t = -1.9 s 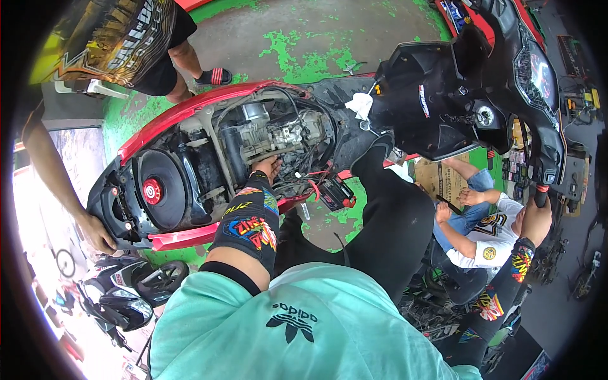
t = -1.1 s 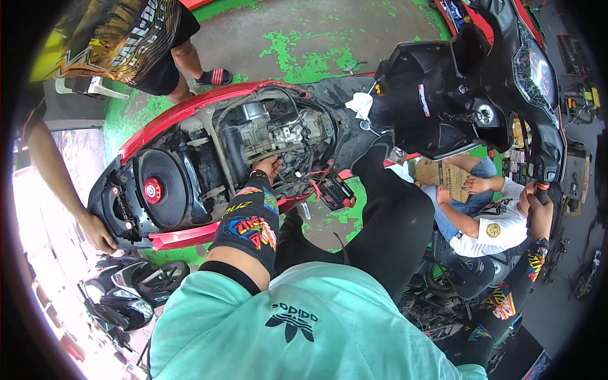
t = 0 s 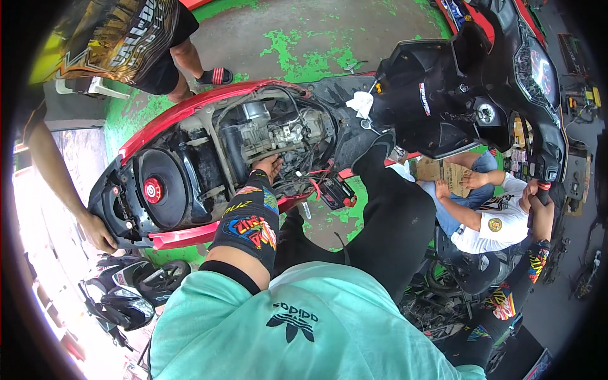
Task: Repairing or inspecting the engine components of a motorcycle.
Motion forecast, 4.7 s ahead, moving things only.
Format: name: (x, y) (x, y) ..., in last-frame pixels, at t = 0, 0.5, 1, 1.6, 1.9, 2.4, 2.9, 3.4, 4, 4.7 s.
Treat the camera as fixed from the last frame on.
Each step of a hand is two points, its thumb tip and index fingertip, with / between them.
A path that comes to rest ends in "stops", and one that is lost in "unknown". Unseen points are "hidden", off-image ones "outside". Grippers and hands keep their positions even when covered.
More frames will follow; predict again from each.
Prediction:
left hand: (274, 154)/(275, 154) (275, 155)/(275, 155) (275, 154)/(274, 155) (275, 154)/(275, 155) (272, 155)/(276, 157) (275, 130)/(271, 128) (273, 133)/(271, 132) (269, 134)/(267, 139) stops

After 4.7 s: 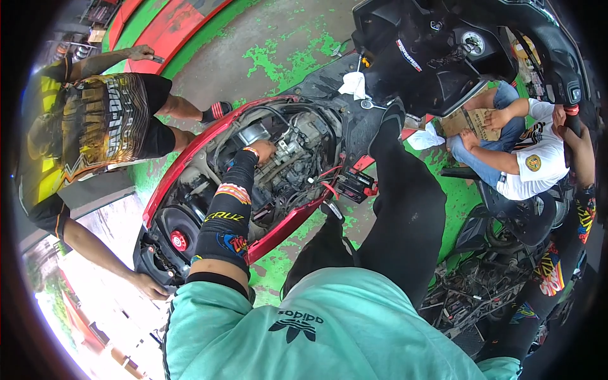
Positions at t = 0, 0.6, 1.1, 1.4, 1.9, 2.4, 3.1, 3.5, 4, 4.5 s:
left hand: (275, 150)/(272, 157) (275, 148)/(273, 153) (275, 149)/(274, 154) (275, 148)/(274, 151) (275, 147)/(275, 146) (275, 148)/(275, 153) (283, 173)/(286, 175) (283, 170)/(286, 168) (285, 168)/(289, 165) (286, 168)/(290, 165)

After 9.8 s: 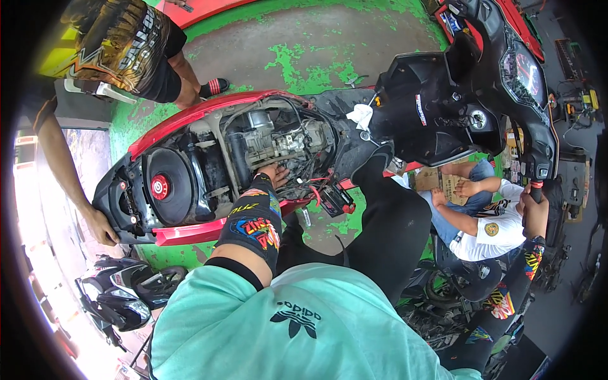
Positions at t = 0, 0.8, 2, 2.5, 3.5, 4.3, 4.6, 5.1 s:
black and red throttle grip: (537, 195) (537, 195) (537, 195) (534, 193) (536, 196) (535, 210) (535, 210) hidden
left hand: (275, 162)/(279, 162) (276, 162)/(279, 162) (276, 162)/(277, 162) (280, 159)/(282, 168) (296, 142)/(293, 127) (181, 163)/(176, 151) (183, 161)/(178, 149) (185, 156)/(177, 148)
right hand: (527, 193)/(527, 193) (526, 195)/(527, 194) (526, 195)/(528, 194) (524, 194)/(526, 195) (531, 192)/(538, 187) (315, 148)/(324, 145) (307, 149)/(320, 144) (312, 136)/(323, 133)

